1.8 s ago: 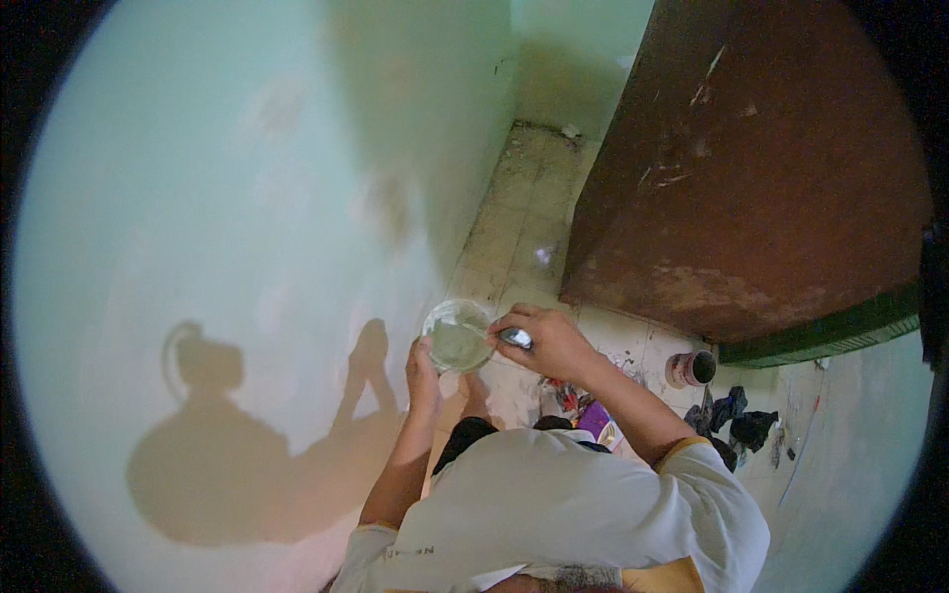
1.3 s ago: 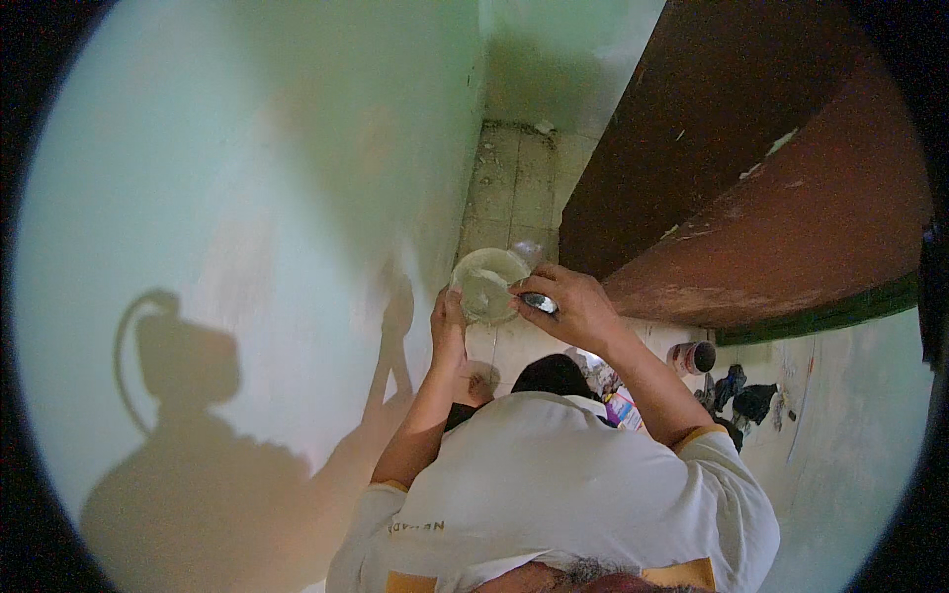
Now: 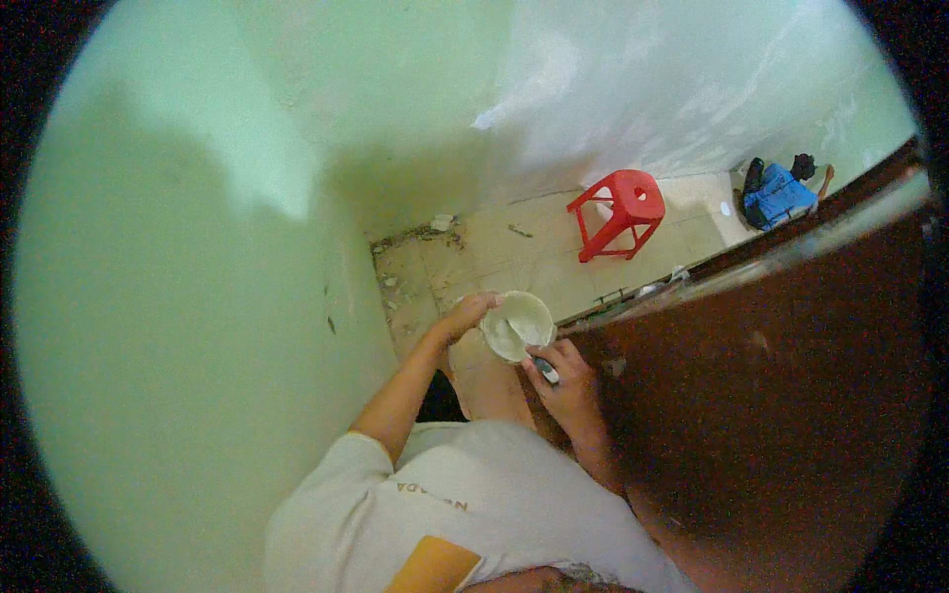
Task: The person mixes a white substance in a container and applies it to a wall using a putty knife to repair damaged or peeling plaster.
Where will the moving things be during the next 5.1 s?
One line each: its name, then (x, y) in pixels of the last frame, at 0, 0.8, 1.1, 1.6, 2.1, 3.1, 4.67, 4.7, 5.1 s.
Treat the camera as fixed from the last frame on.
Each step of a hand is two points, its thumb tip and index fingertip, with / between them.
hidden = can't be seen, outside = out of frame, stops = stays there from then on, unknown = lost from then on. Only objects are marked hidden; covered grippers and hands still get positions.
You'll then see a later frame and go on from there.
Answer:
round plastic tub of white putty: (517, 326) (465, 201) (436, 190) (425, 198) (392, 199) (339, 153) (371, 169) (373, 169) (384, 185)
putty knife with black handle: (531, 353) (465, 163) (431, 139) (428, 147) (407, 140) (367, 116) (387, 129) stops
left hand: (497, 296)/(501, 302) (440, 182)/(450, 192) (411, 180)/(414, 186) (397, 204)/(395, 210) (367, 218)/(375, 219) (307, 168)/(311, 175) (359, 190)/(360, 202) (362, 192)/(363, 203) (384, 209)/(381, 225)
right hand: (529, 359)/(532, 345) (457, 163)/(473, 165) (420, 139)/(438, 143) (433, 146)/(428, 145) (432, 128)/(414, 132) (400, 99)/(382, 100) (401, 116)/(389, 117) stops

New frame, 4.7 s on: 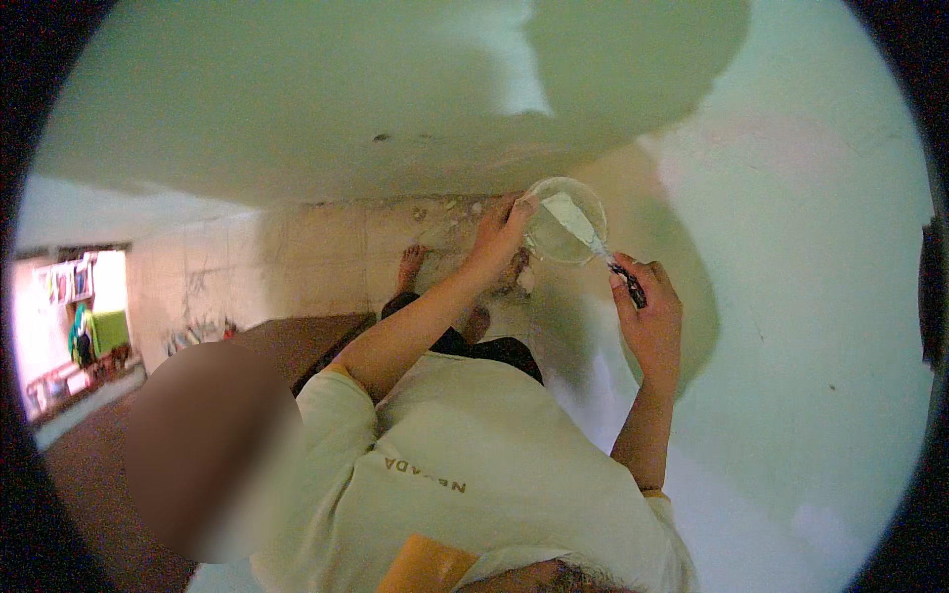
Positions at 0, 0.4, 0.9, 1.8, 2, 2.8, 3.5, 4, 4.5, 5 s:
round plastic tub of white putty: (565, 221) (530, 231) (454, 237) (445, 272) (451, 277) (452, 287) (457, 289) (447, 254) (425, 203) (414, 210)
putty knife with black handle: (603, 252) (591, 260) (499, 167) (503, 119) (516, 126) (504, 129) (517, 132) (531, 131) (456, 195) (448, 211)
left hand: (529, 199)/(526, 199) (483, 225)/(480, 216) (411, 248)/(415, 240) (407, 285)/(413, 274) (408, 289)/(413, 280) (412, 300)/(419, 289) (420, 298)/(421, 286) (409, 264)/(417, 255) (395, 211)/(396, 206) (395, 218)/(389, 213)
right hand: (618, 277)/(622, 258) (612, 278)/(611, 258) (519, 176)/(521, 162) (517, 120)/(525, 114) (532, 128)/(536, 124) (538, 142)/(524, 123) (541, 144)/(545, 130) (548, 143)/(551, 130) (474, 199)/(471, 191) (460, 213)/(463, 206)

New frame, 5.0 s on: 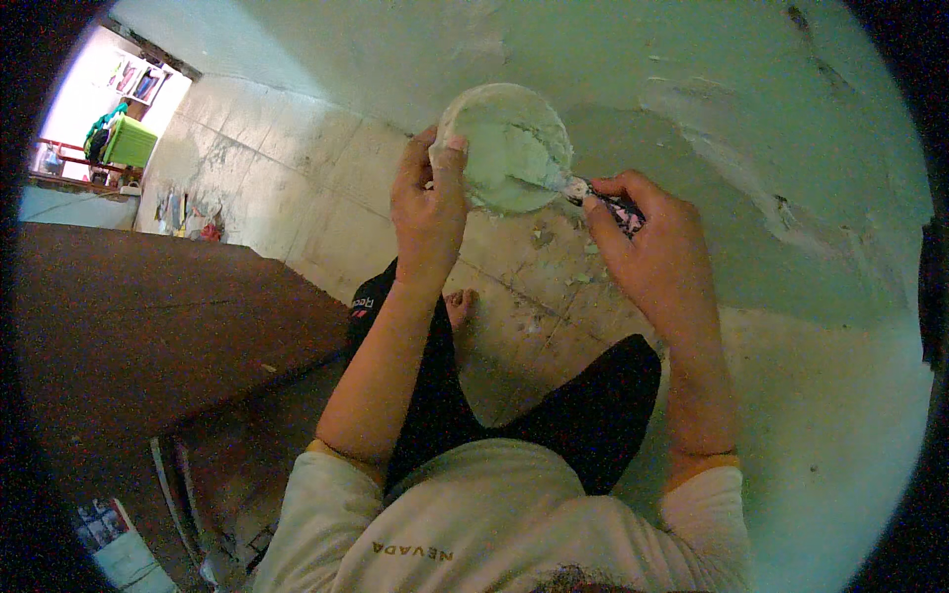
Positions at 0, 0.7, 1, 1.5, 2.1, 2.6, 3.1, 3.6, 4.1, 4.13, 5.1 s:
round plastic tub of white putty: (503, 148) (496, 161) (502, 138) (521, 108) (521, 121) (527, 123) (527, 123) (531, 123) (528, 121) (526, 121) (540, 128)
putty knife with black handle: (571, 187) (577, 196) (604, 179) (728, 43) (766, 33) (762, 33) (789, 43) (772, 36) (775, 65) (774, 62) (740, 43)
left hand: (454, 136)/(451, 130) (433, 156)/(437, 147) (434, 125)/(456, 126) (447, 95)/(472, 99) (450, 103)/(474, 110) (459, 112)/(470, 104) (458, 109)/(472, 103) (461, 107)/(479, 105) (460, 103)/(482, 109) (459, 104)/(481, 108) (470, 105)/(492, 113)
right hand: (595, 203)/(604, 195) (612, 234)/(620, 215) (637, 228)/(648, 202) (783, 107)/(774, 111) (830, 93)/(822, 115) (824, 97)/(814, 105) (861, 116)/(844, 114) (846, 106)/(834, 129) (844, 133)/(825, 136) (845, 131)/(825, 135) (829, 103)/(811, 111)

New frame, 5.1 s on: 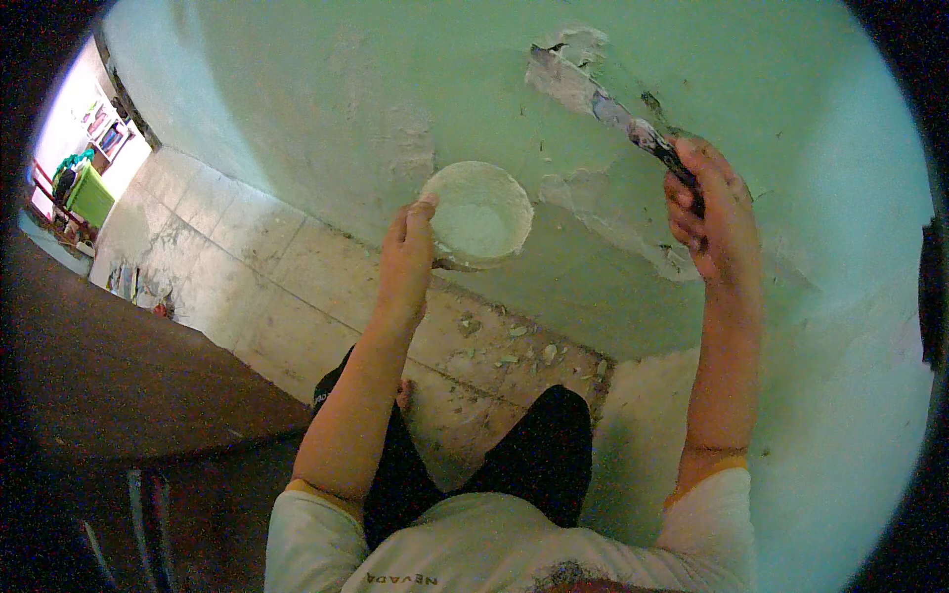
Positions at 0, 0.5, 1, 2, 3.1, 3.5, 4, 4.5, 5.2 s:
putty knife with black handle: (623, 120) (670, 103) (612, 142) (641, 138) (643, 89) (658, 99) (655, 146) (652, 111) outside
right hand: (693, 141)/(681, 154) (727, 141)/(715, 159) (666, 182)/(644, 185) (710, 153)/(694, 165) (724, 119)/(703, 121) (728, 128)/(706, 130) (710, 192)/(692, 186) (696, 140)/(699, 134) outside

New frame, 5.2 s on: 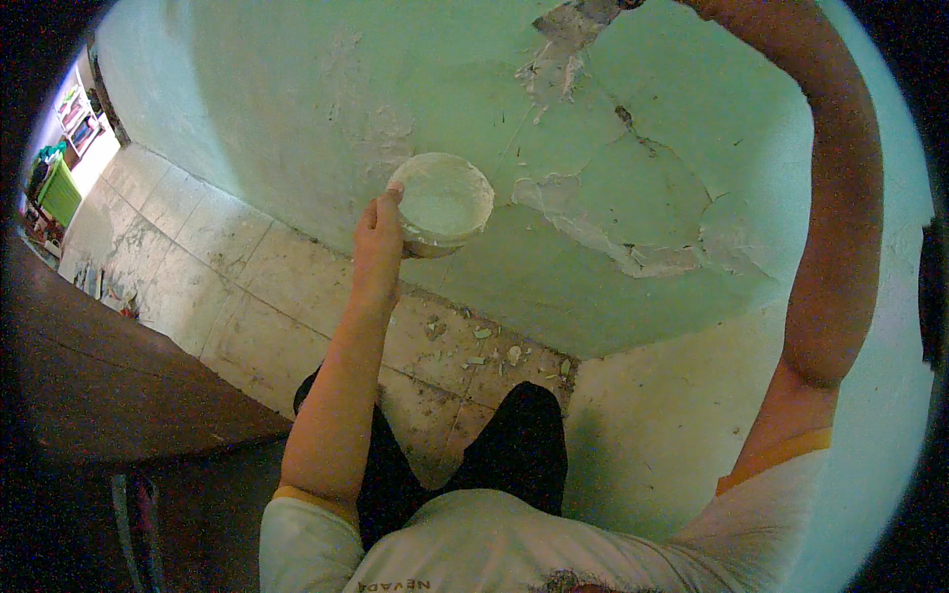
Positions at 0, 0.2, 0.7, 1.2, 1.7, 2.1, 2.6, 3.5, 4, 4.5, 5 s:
round plastic tub of white putty: (440, 203) (445, 202) (446, 204) (442, 205) (435, 205) (426, 208) (412, 203) (407, 203) (406, 206) (413, 209) (422, 209)
putty knife with black handle: (596, 10) (611, 27) (666, 100) (665, 115) (578, 174) (554, 171) (527, 168) (539, 132) (563, 163) (615, 197) (606, 217)
left hand: (390, 187)/(404, 194) (393, 186)/(408, 195) (396, 189)/(408, 195) (392, 188)/(406, 197) (387, 191)/(398, 199) (377, 192)/(384, 194) (360, 191)/(371, 191) (358, 194)/(369, 196) (360, 196)/(368, 196) (368, 197)/(377, 197) (377, 196)/(384, 199)
right hand: outside (659, 4)/(680, 8) (709, 118)/(714, 126) (699, 142)/(705, 146) (596, 220)/(592, 213) (555, 213)/(544, 213) (528, 205)/(519, 206) (535, 187)/(529, 193) (561, 210)/(553, 214) (613, 236)/(606, 241) (603, 249)/(595, 255)

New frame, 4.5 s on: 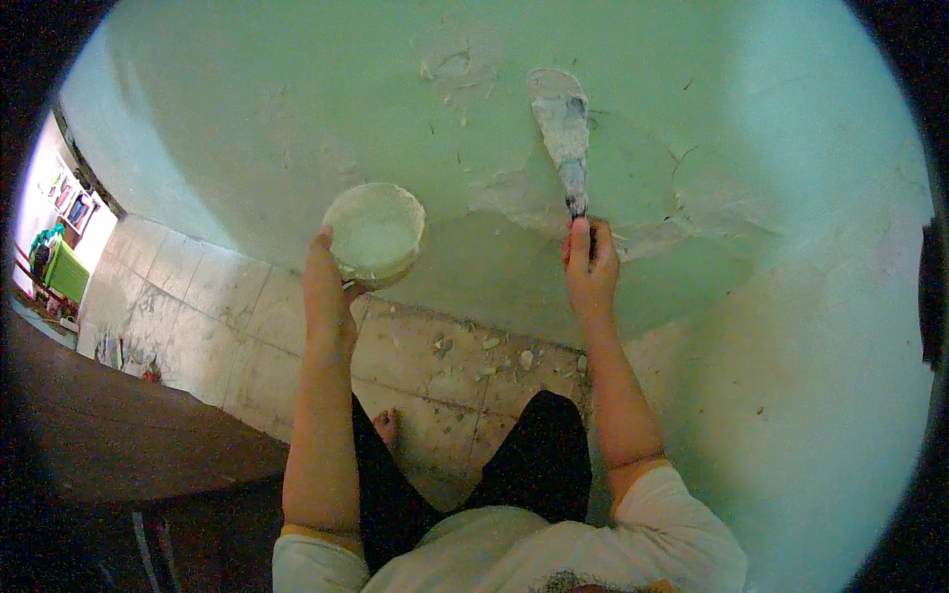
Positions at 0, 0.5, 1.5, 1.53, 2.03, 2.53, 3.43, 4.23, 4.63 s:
putty knife with black handle: (572, 178) (568, 200) (566, 165) (567, 159) (469, 146) (529, 139) (532, 129) (501, 138) (525, 165)
right hand: (577, 220)/(574, 226) (570, 235)/(566, 242) (572, 220)/(567, 228) (572, 213)/(568, 222) (498, 195)/(506, 173) (556, 183)/(561, 148) (557, 174)/(563, 144) (529, 189)/(534, 174) (541, 213)/(547, 197)

